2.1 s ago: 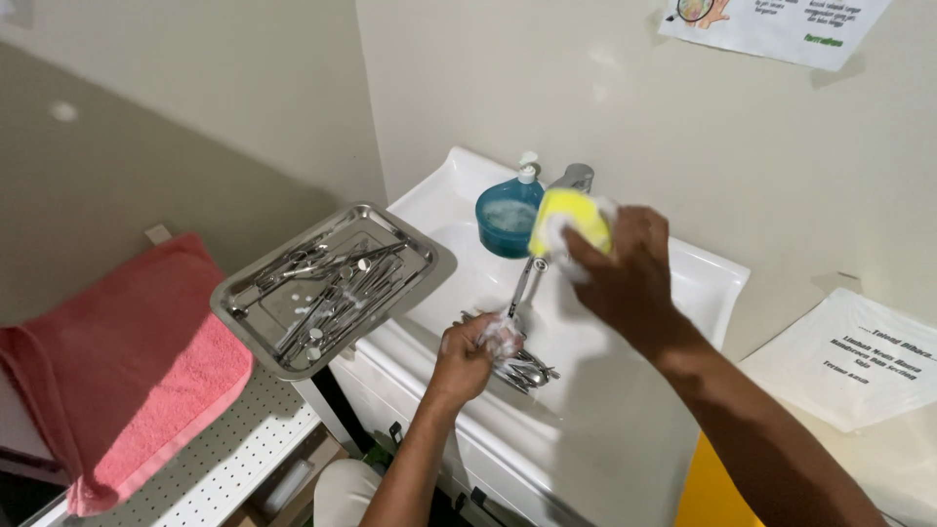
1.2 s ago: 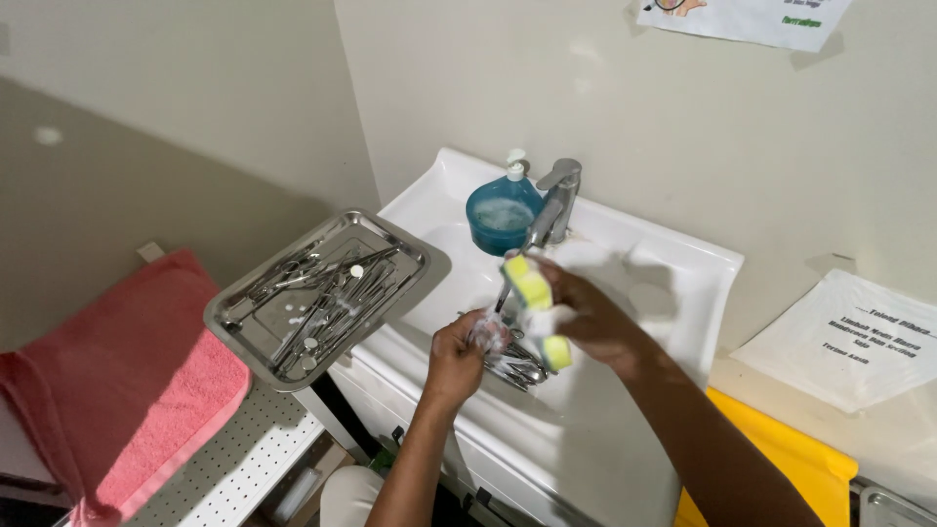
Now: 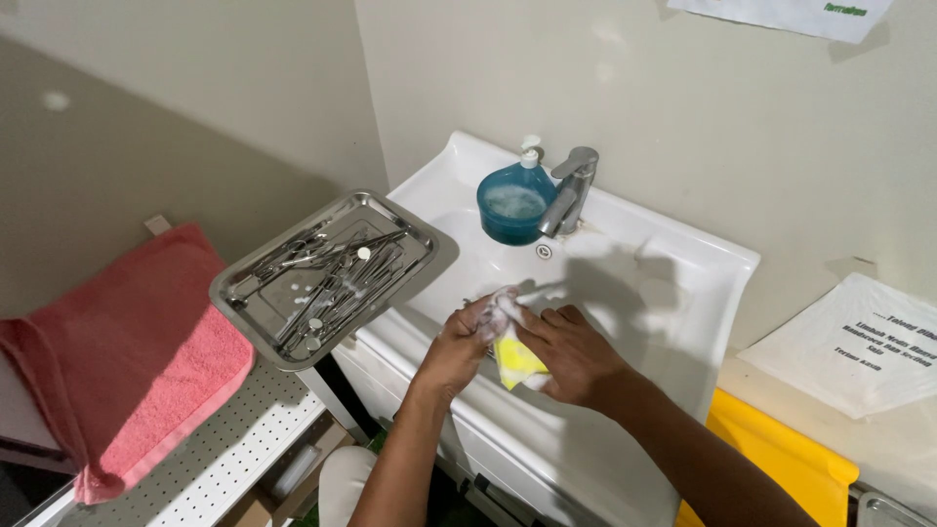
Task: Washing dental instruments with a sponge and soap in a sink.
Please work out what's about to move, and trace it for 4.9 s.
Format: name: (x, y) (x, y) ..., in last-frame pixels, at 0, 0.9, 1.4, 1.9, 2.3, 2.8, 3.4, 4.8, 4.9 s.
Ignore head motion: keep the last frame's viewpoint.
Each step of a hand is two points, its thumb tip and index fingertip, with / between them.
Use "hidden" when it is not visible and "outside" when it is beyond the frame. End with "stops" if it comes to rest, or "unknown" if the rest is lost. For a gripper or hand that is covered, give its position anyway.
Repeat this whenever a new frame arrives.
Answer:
yellow and green sponge: (518, 359) (554, 326) (565, 317) (549, 312) (522, 301) (511, 302) (526, 265) (507, 309) (507, 311)
steel dental tweezers: (495, 310) (514, 316) (528, 311) (515, 292) (529, 274) (519, 265) (503, 298) (517, 272) (516, 276)
left hand: (509, 324)/(518, 296) (503, 316)/(515, 303) (500, 312)/(523, 332) (487, 320)/(502, 310) (490, 324)/(505, 308) (484, 320)/(498, 303) (491, 325)/(505, 305) stops
right hand: (535, 386)/(516, 328) (553, 337)/(543, 279) (558, 333)/(556, 267) (554, 347)/(554, 273) (538, 346)/(506, 297) (542, 343)/(502, 299) (533, 299)/(510, 266) (535, 332)/(500, 306) (539, 331)/(501, 312)

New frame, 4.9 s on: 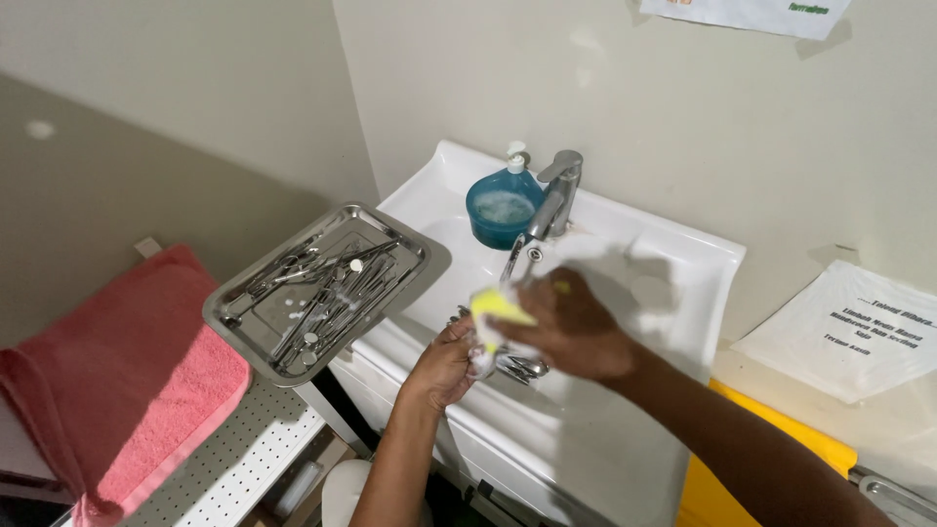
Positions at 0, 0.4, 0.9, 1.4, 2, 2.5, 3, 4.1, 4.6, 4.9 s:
yellow and green sponge: (498, 313) (583, 243) (542, 340) (538, 334) (544, 305) (507, 270) (511, 272) (508, 325) (507, 331) (509, 291)
steel dental tweezers: (507, 278) (509, 291) (481, 302) (482, 281) (472, 278) (478, 280) (485, 287) (485, 273) (489, 276) (476, 289)
left hand: (483, 329)/(494, 312) (483, 334)/(497, 312) (460, 288)/(466, 283) (490, 302)/(498, 292) (472, 306)/(484, 289) (479, 312)/(484, 292) (481, 313)/(483, 293) (475, 314)/(477, 295) (471, 313)/(473, 291) (479, 320)/(481, 302)
right hand: (530, 331)/(492, 314) (586, 243)/(588, 201) (538, 340)/(524, 300) (539, 323)/(518, 311) (545, 295)/(535, 270) (510, 270)/(527, 235) (509, 273)/(529, 240) (508, 312)/(517, 271) (506, 326)/(511, 281) (509, 287)/(526, 251)

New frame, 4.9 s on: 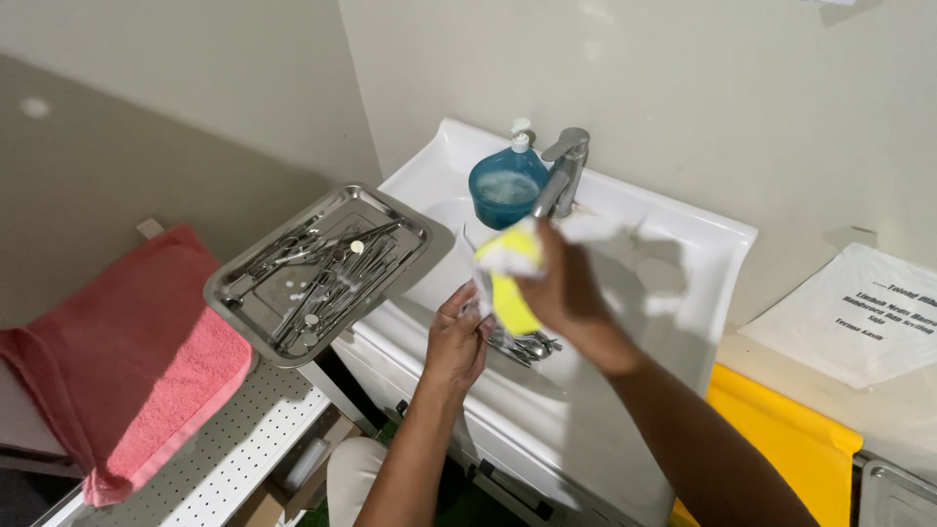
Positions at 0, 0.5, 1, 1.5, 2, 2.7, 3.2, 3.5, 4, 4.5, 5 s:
yellow and green sponge: (509, 274) (514, 282) (534, 266) (526, 265) (518, 280) (510, 357) (567, 253) (523, 297) (562, 251) (559, 252) (546, 253)
steel dental tweezers: (477, 272) (489, 278) (486, 281) (491, 286) (486, 300) (477, 276) (493, 279) (493, 318) (499, 286) (499, 332) hidden
left hand: (480, 304)/(483, 285) (477, 293)/(496, 297) (463, 286)/(493, 305) (471, 286)/(497, 311) (478, 290)/(507, 298) (460, 292)/(481, 281) (477, 293)/(488, 287) (490, 305)/(493, 291) (490, 292)/(490, 274) (474, 335)/(481, 324) (483, 331)/(489, 323)
right hand: (510, 270)/(528, 234) (512, 275)/(532, 247) (536, 267)/(541, 226) (526, 265)/(531, 226) (518, 275)/(529, 233) (491, 342)/(478, 298) (558, 245)/(582, 219) (528, 301)/(541, 251) (573, 240)/(579, 212) (573, 246)/(583, 212) (559, 248)/(576, 217)

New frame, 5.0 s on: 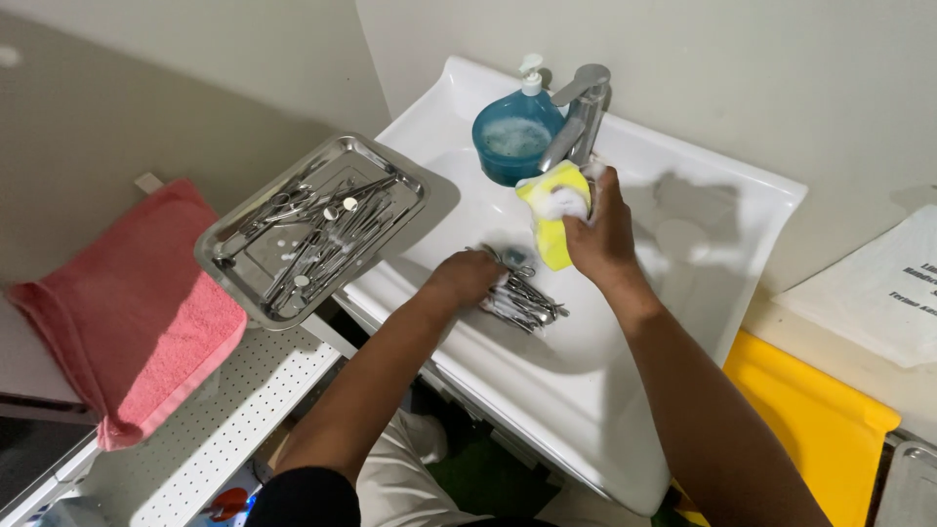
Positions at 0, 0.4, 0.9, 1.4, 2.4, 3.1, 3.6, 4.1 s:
yellow and green sponge: (555, 212) (550, 219) (548, 231) (533, 237) (540, 234) (522, 230) (521, 239) (527, 243)
steel ring-handled scissors: hidden hidden hidden hidden hidden (458, 206) (483, 244) (498, 256)
left hand: (489, 293)/(496, 284) (498, 280)/(498, 281) (460, 247)/(461, 230) (309, 231)/(311, 226) (323, 231)/(321, 215) (454, 230)/(451, 220) (487, 254)/(451, 231) (473, 240)/(511, 248)
right hand: (569, 207)/(590, 171) (563, 212)/(587, 174) (577, 258)/(550, 238) (526, 238)/(549, 204) (540, 239)/(540, 206) (512, 269)/(538, 195) (515, 287)/(522, 208) (524, 283)/(519, 214)

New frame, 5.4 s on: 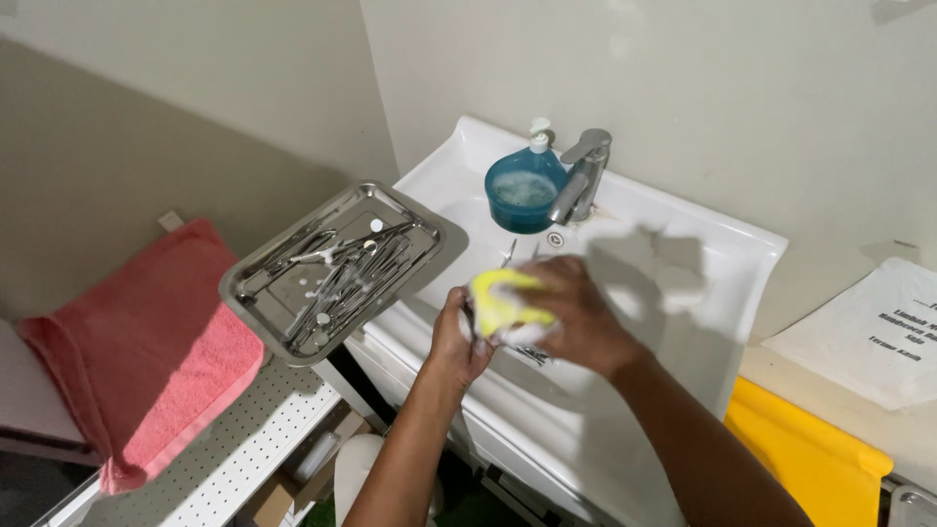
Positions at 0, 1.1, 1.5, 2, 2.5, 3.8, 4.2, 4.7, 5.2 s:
yellow and green sponge: (508, 302) (511, 293) (542, 243) (545, 238) (512, 284) (531, 302) (574, 272) (530, 294) (562, 233)
steel ring-handled scissors: (490, 294) (500, 291) (502, 290) (502, 285) (491, 299) (500, 301) (531, 294) (514, 279) (525, 286)
left hand: (467, 285)/(493, 287) (473, 285)/(502, 282) (481, 286)/(510, 289) (475, 287)/(503, 285) (473, 278)/(505, 279) (480, 280)/(500, 284) (524, 308)/(534, 311) (519, 318)/(514, 289) (531, 320)/(535, 300)
right hand: (519, 339)/(501, 295) (549, 324)/(505, 304) (556, 264)/(536, 249) (554, 278)/(527, 260) (542, 312)/(502, 284) (542, 322)/(538, 259) (583, 289)/(559, 240) (538, 330)/(532, 287) (563, 260)/(546, 236)

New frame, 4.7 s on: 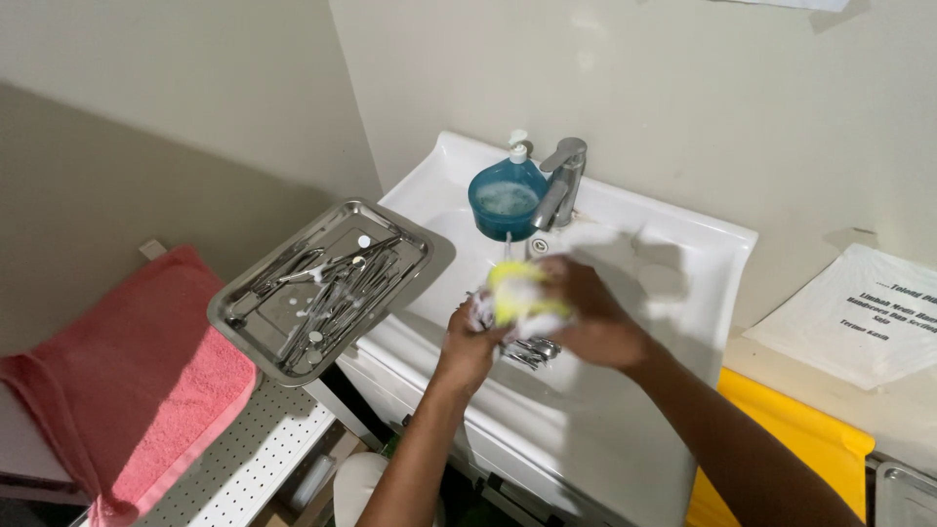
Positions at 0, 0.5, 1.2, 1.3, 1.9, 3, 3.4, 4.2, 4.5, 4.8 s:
yellow and green sponge: (521, 294) (549, 235) (528, 291) (540, 256) (570, 228) (571, 322) (555, 326) (546, 292) (563, 221) (534, 269)
steel ring-handled scissors: (505, 283) (516, 288) (518, 292) (522, 293) (533, 292) (524, 272) (524, 277) (525, 274) (536, 283) (523, 285)
left hand: (511, 320)/(505, 293) (523, 321)/(526, 302) (518, 324)/(516, 296) (526, 320)/(526, 294) (531, 329)/(534, 296) (518, 284)/(521, 248) (520, 283)/(527, 270) (519, 316)/(528, 300) (520, 324)/(533, 313) (514, 321)/(522, 314)
right hand: (531, 328)/(523, 287) (551, 260)/(533, 238) (562, 318)/(523, 307) (566, 271)/(525, 269) (585, 247)/(554, 236) (571, 339)/(553, 279) (562, 330)/(549, 290) (571, 326)/(537, 303) (573, 248)/(546, 234) (562, 287)/(520, 278)

